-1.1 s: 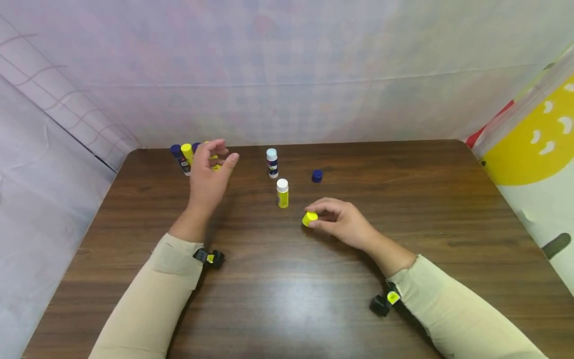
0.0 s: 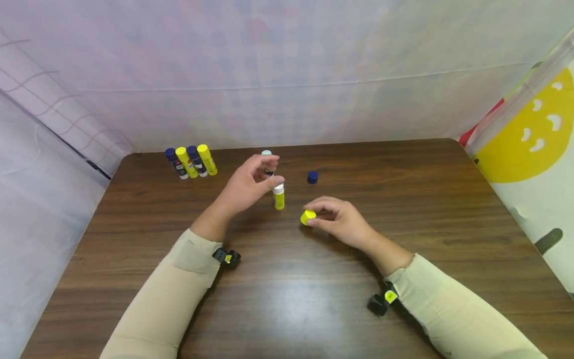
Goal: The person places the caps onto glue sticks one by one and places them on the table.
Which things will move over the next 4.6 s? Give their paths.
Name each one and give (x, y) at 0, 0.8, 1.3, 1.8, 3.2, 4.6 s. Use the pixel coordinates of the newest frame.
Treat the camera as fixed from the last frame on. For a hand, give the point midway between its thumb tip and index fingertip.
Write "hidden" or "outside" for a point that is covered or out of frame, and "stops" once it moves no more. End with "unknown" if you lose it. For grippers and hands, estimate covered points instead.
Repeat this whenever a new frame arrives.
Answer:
yellow glue stick cap: (308, 216) (308, 217) (308, 217) (308, 217) (310, 212) (316, 200)
left hand: (290, 168) (295, 190) (292, 195) (292, 194) (293, 194) (298, 197)
right hand: (313, 215) (314, 216) (313, 216) (313, 216) (317, 212) (324, 201)

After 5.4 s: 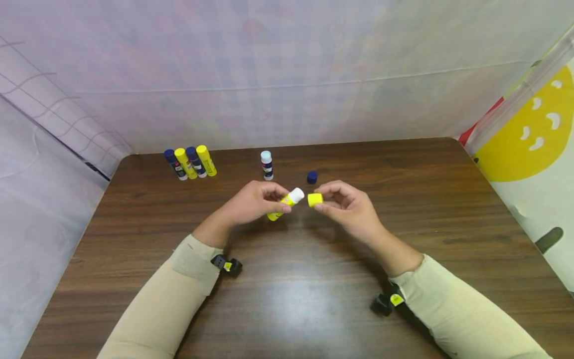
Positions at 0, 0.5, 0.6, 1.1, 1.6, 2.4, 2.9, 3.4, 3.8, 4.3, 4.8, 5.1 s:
yellow glue stick: (285, 204) (288, 210) (288, 210) (289, 213) (289, 214) (290, 218) (291, 218) (293, 215) (292, 212) (286, 207) (278, 199) (271, 190)
yellow glue stick cap: (315, 199) (314, 200) (314, 200) (313, 202) (311, 204) (309, 209) (311, 209) (313, 206) (312, 202) (303, 194) (292, 182) (282, 172)
left hand: (300, 203) (303, 209) (304, 210) (305, 212) (306, 214) (309, 215) (311, 216) (313, 215) (311, 211) (303, 204) (292, 193) (285, 186)
right hand: (324, 201) (323, 201) (323, 201) (322, 203) (320, 205) (318, 209) (319, 209) (319, 207) (318, 202) (311, 194) (308, 177) (312, 163)

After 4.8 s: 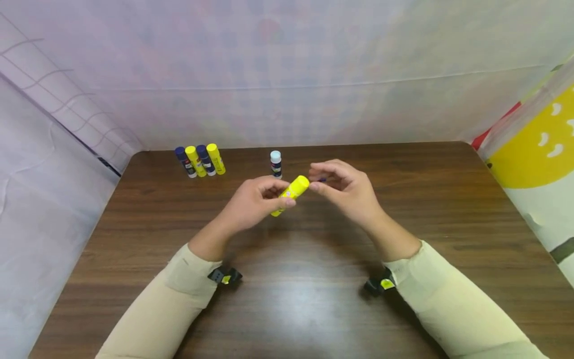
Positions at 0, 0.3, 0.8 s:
yellow glue stick: (287, 199) (280, 191) (271, 181)
yellow glue stick cap: (301, 183) (292, 173) (279, 163)
left hand: (302, 194) (295, 187) (284, 177)
right hand: (318, 178) (322, 165) (325, 159)

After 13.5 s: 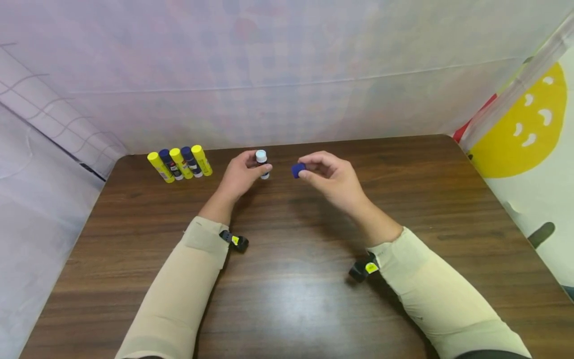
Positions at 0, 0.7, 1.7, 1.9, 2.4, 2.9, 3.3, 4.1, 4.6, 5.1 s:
dark blue glue stick: (263, 165) (262, 165) (264, 164) (264, 165) (265, 165) (266, 167) (267, 168) (272, 170) (278, 173) (282, 176)
left hand: (275, 160) (274, 165) (275, 163) (275, 163) (276, 162) (277, 164) (280, 166) (286, 168) (291, 172) (295, 175)

